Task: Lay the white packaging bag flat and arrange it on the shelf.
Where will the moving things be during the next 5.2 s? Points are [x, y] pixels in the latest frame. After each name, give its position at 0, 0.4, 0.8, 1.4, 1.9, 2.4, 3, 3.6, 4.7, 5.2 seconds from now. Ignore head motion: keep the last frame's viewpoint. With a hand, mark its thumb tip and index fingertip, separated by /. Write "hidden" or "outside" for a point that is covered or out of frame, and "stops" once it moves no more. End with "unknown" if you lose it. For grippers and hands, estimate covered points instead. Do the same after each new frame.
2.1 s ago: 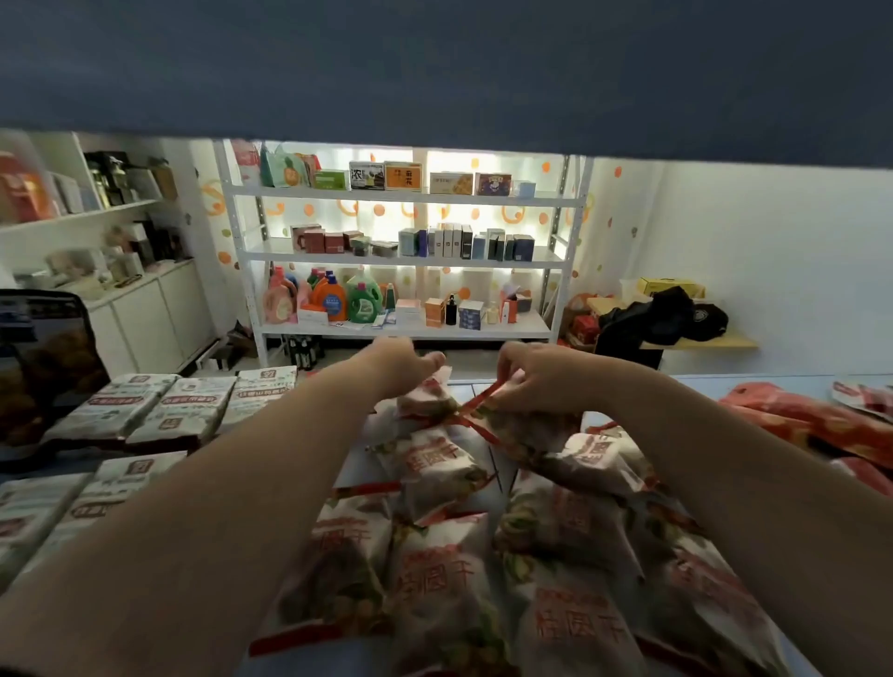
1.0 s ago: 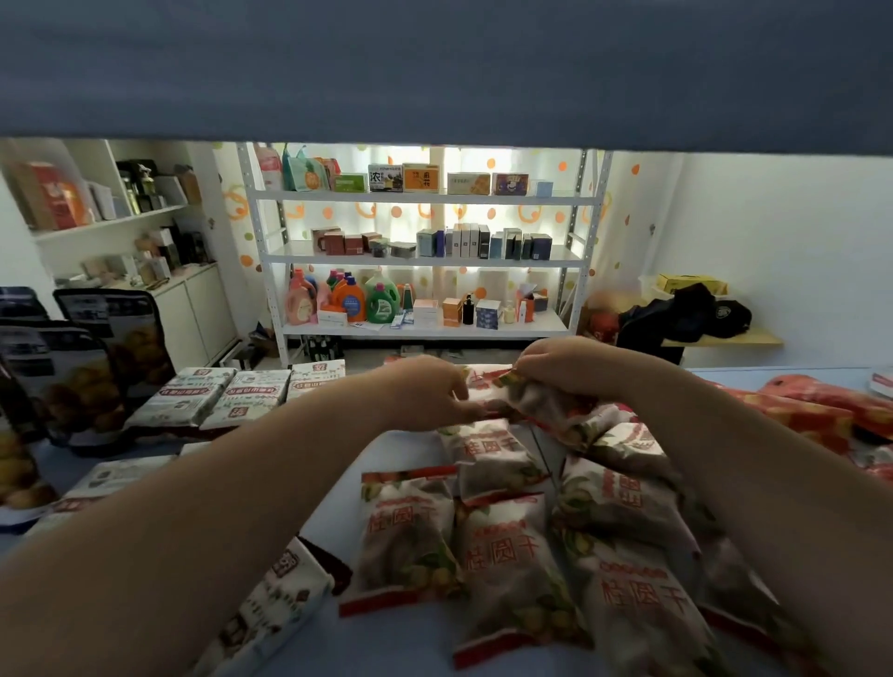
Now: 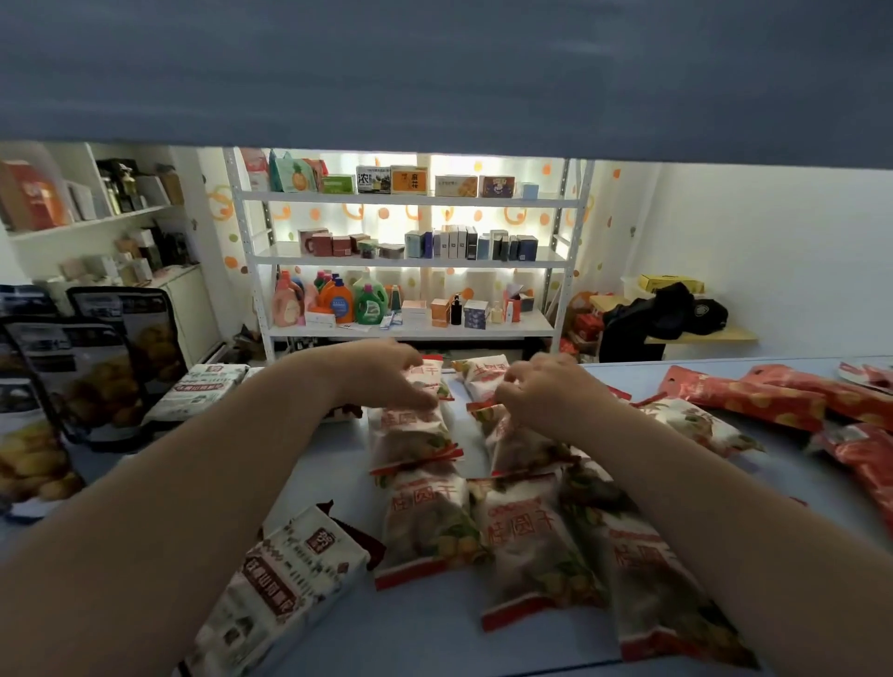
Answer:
white dried longan bag: [519, 440] [527, 445] [505, 453] [519, 444] stops
white dried longan bag: [412, 433] [421, 450] [422, 454] [409, 431] stops
white dried longan bag: [580, 398] [580, 398] [580, 398] [580, 398] [580, 398] [580, 398] [580, 398] [580, 398] [563, 404] [560, 385]
white dried longan bag: [677, 419] [677, 419] [677, 419] [677, 419] [677, 419] [677, 419] [677, 419] [677, 419] [662, 418] [658, 351]
white dried longan bag: [426, 523] [426, 523] [426, 523] [426, 523] [426, 523] [426, 523] [426, 523] [407, 524] hidden hidden
white dried longan bag: [530, 547] [530, 547] [530, 547] [530, 547] [530, 547] [530, 547] [511, 555] [506, 556] [526, 565] [526, 565]
white packet with dark red ends: [279, 586] [279, 586] [279, 586] [279, 586] [303, 543] [324, 470] [310, 469] stops
left hand: [436, 401]/[423, 366] [447, 409]/[435, 375] [441, 412]/[435, 386] [311, 427]/[340, 405] [194, 556]/[223, 500] [172, 595]/[207, 524] [349, 594]/[366, 530] [458, 609]/[447, 566] [587, 384]/[561, 377] [552, 353]/[542, 332]
right hand: [500, 388]/[509, 391] [485, 409]/[485, 378] [487, 425]/[492, 391] [324, 503]/[340, 450] [222, 631]/[257, 503] [324, 520]/[283, 452] [477, 566]/[467, 508] [529, 603]/[507, 516] [679, 429]/[664, 397] [657, 340]/[668, 351]

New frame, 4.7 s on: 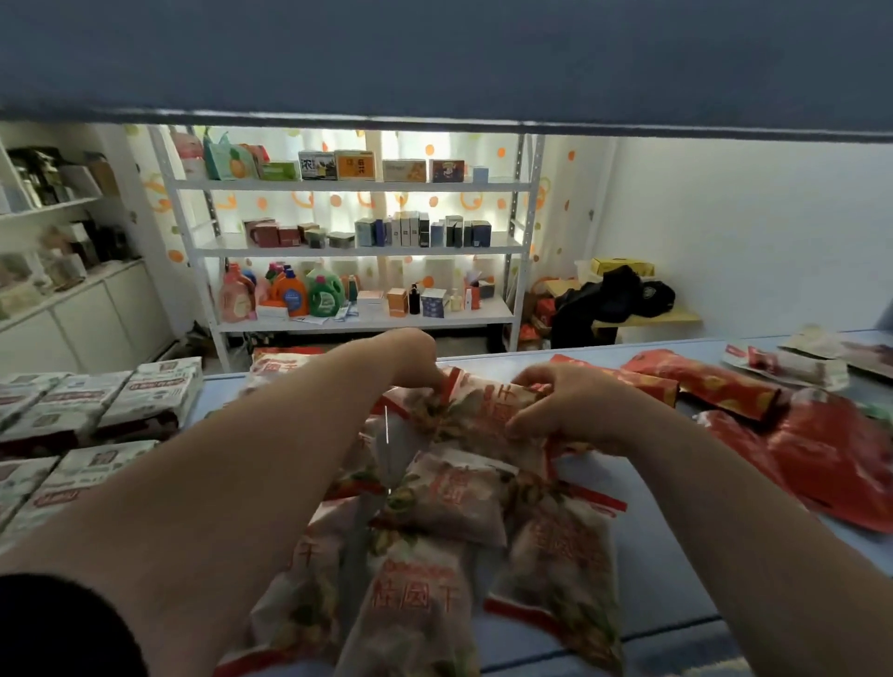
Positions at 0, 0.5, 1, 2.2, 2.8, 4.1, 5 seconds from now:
white dried longan bag: [423, 401] [424, 380] [434, 380] [423, 381] stops
white dried longan bag: [488, 416] [507, 342] [465, 373] [492, 375] stops
white dried longan bag: [545, 434] [545, 434] [545, 434] [550, 427] [541, 420] [518, 435] [518, 435]
white dried longan bag: [453, 493] [453, 493] [453, 493] [473, 494] [456, 472] [434, 450] [434, 450]
white dried longan bag: [414, 607] [414, 607] [414, 607] [414, 607] [414, 607] [445, 615] [486, 596]
left hand: [445, 379]/[427, 372] [412, 347]/[408, 324] [429, 374]/[419, 353] [500, 478]/[476, 454] [466, 482]/[473, 426] outside/[486, 581] [519, 617]/[502, 515]
right hand: [503, 427]/[505, 391] [509, 330]/[526, 341] [469, 362]/[473, 356] [550, 448]/[565, 407] [536, 419]/[547, 395] outside/[546, 558] [585, 607]/[555, 518]

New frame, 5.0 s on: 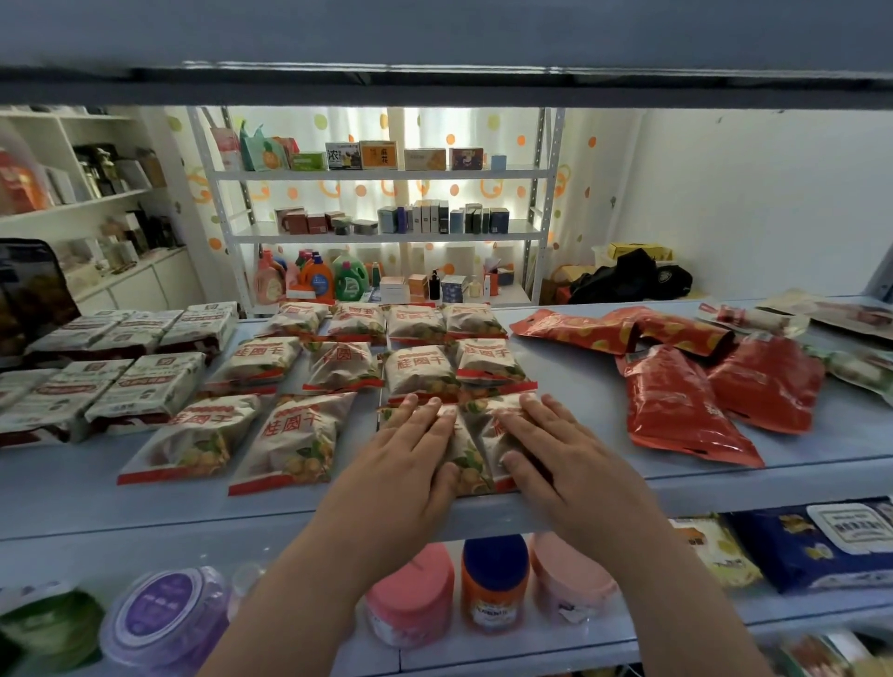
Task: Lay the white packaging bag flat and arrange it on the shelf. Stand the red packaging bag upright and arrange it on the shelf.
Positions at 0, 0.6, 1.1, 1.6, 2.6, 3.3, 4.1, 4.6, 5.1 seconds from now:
white dried longan bag: [505, 437] [514, 428] [514, 428] [536, 434] stops
red chestnut pouch: [575, 331] [575, 331] [575, 331] [575, 331] [612, 303] [567, 274] [603, 248] stops
red chestnut pouch: [673, 331] [673, 331] [673, 331] [673, 331] [679, 328] [647, 274] [677, 249] stops
red chestnut pouch: [679, 405] [679, 405] [679, 405] [679, 405] [679, 405] [679, 405] [679, 405] [711, 417] [772, 390]
red chestnut pouch: [767, 381] [767, 381] [767, 381] [767, 381] [767, 381] [767, 381] [767, 381] [808, 396] [810, 438]
left hand: [459, 456]/[455, 394] [456, 467]/[450, 415] [452, 466]/[448, 426] [551, 356]/[546, 351] [603, 309]/[573, 289] [538, 279]/[549, 262] [695, 342]/[661, 309] [780, 495]/[736, 392] [817, 418]/[798, 372]
right hand: [510, 453]/[499, 402] [512, 454]/[513, 410] [513, 450]/[512, 411] [623, 353]/[612, 349] [651, 306]/[652, 300] [670, 273]/[659, 249] [731, 325]/[716, 312] [851, 447]/[766, 364] [856, 488]/[784, 401]

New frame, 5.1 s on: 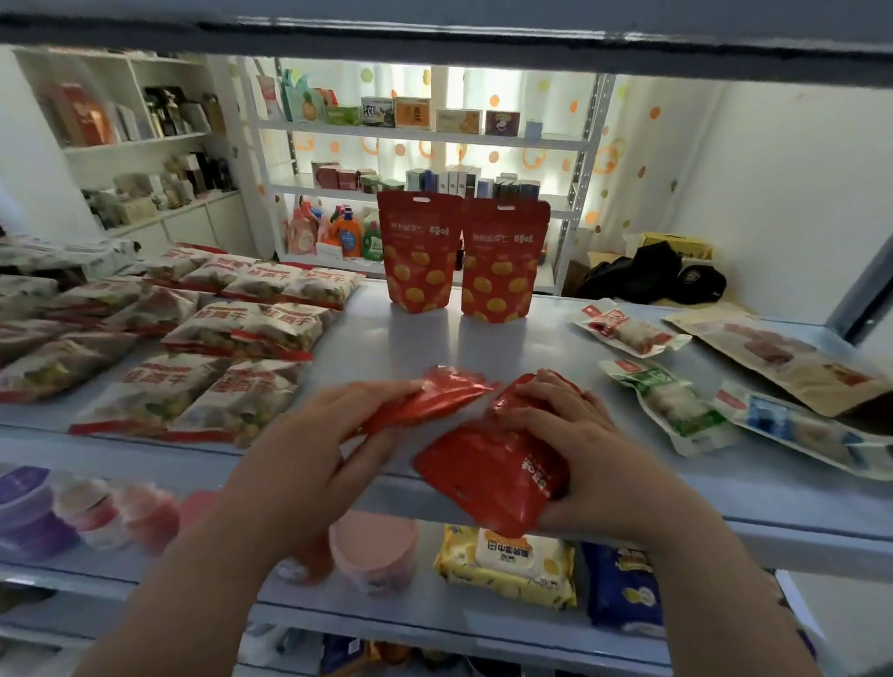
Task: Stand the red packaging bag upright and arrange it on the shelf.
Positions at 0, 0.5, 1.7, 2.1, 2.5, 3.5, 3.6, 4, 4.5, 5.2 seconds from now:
red chestnut pouch: [426, 398] [381, 322] [409, 281] [409, 282] stops
red chestnut pouch: [495, 461] [485, 334] [515, 298] [513, 296] [518, 304] stops
small red and white snack packet: [628, 329] [628, 329] [628, 329] [628, 329] [628, 329] [597, 315] [598, 315] [608, 313] stops
small green and white snack packet: [673, 405] [673, 405] [673, 405] [673, 405] [673, 405] [669, 411] [670, 410] [655, 403] [650, 390] [639, 368]
small blue and white snack packet: [802, 430] [802, 430] [802, 430] [802, 430] [802, 430] [802, 430] [802, 430] [802, 430] [763, 410] [696, 429]
left hand: [402, 432]/[425, 382] [342, 265]/[354, 269] [434, 311]/[367, 256] [424, 314]/[361, 265] [506, 366]/[517, 342] [651, 410]/[670, 383] [651, 408]/[669, 383] [634, 396]/[651, 379] [638, 401]/[640, 375] [627, 398]/[641, 361]
right hand: [506, 523]/[489, 416] [502, 332]/[499, 307] [526, 330]/[523, 287] [523, 325]/[519, 292] [576, 395]/[595, 350] [607, 332]/[597, 310] [603, 331]/[598, 308] [653, 314]/[642, 298] [761, 429]/[760, 421] [689, 460]/[699, 417]

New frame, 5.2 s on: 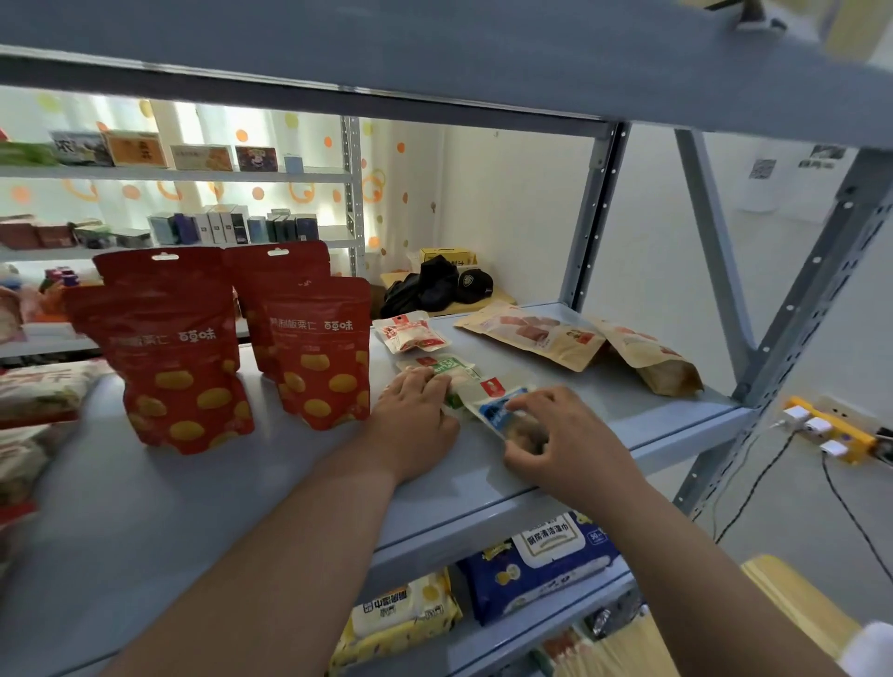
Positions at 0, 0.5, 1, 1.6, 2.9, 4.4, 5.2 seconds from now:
small green and white snack packet: [449, 375] [447, 372] [469, 381] stops
small blue and white snack packet: [505, 415] [491, 423] [508, 436] stops
kraft pouch with red cubes picture: [533, 334] [533, 334] [533, 334] [551, 328] [543, 268] [576, 255] [596, 247]
kraft pouch with apricot picture: [646, 356] [646, 356] [646, 356] [631, 354] [607, 316] [617, 321] [620, 303]
left hand: [447, 408]/[449, 370] [460, 406]/[460, 380] [481, 384]/[479, 345] [530, 337]/[511, 326] [524, 290]/[526, 270] [546, 310]/[557, 292] [555, 305]/[577, 293]
right hand: [508, 446]/[504, 405] [498, 449]/[494, 404] [593, 366]/[589, 349] [622, 357]/[625, 330] [597, 339]/[624, 282] [645, 336]/[637, 332] [649, 319]/[640, 315]

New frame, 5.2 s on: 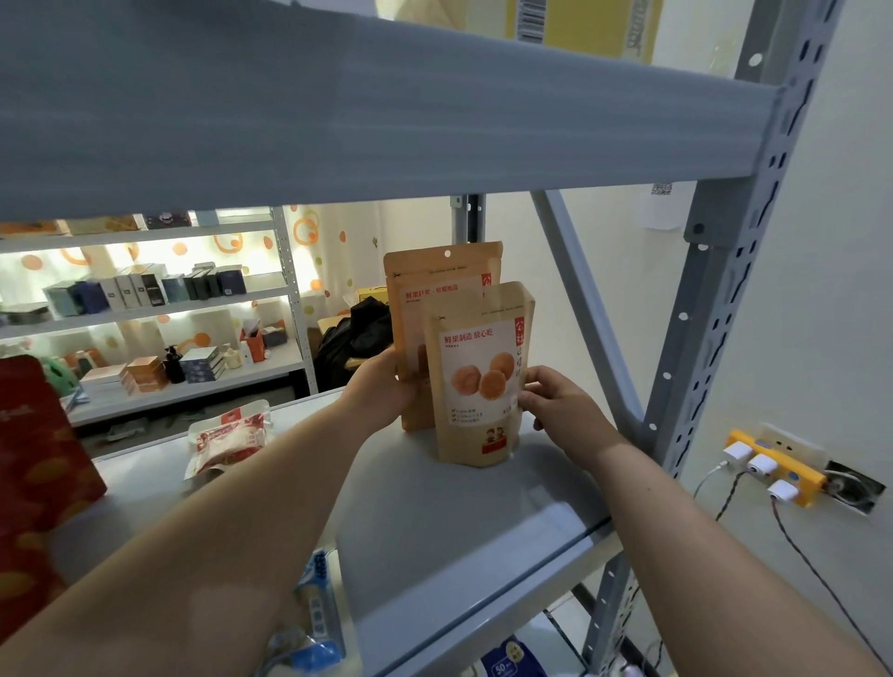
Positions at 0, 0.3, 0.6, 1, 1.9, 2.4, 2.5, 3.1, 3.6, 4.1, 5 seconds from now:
red chestnut pouch: [42, 426] [42, 426] [42, 426] [42, 426] [42, 426] [42, 426] [42, 426] [42, 426] [42, 426] [42, 426] outside
small red and white snack packet: [227, 438] [227, 438] [227, 438] [231, 431] [305, 407] [306, 413] [306, 413] [306, 413] [288, 414] [304, 409] hidden
small green and white snack packet: [277, 513] [277, 513] [277, 513] [277, 513] [317, 493] [357, 469] [361, 466] [352, 467] [352, 467] [352, 467] hidden
small blue and white snack packet: [313, 614] [313, 614] [313, 614] [262, 610] [371, 536] [376, 554] [374, 554] [368, 571] [368, 571] [368, 571] hidden
left hand: [410, 382]/[429, 367] [415, 392]/[403, 367] [322, 423]/[313, 385] [260, 451]/[265, 437] [328, 457]/[335, 432] [342, 469]/[358, 444] [345, 467]/[363, 443] [261, 589]/[287, 532] [201, 665]/[238, 575] [196, 662]/[236, 576] outside
right hand: [521, 391]/[508, 388] [529, 392]/[519, 375] [480, 447]/[484, 435] [191, 641]/[221, 524] [328, 551]/[346, 487] [366, 578]/[338, 526] [370, 574]/[338, 526] [343, 548]/[330, 510] [330, 420]/[295, 415] [349, 419]/[320, 411] [2, 388]/[9, 358]

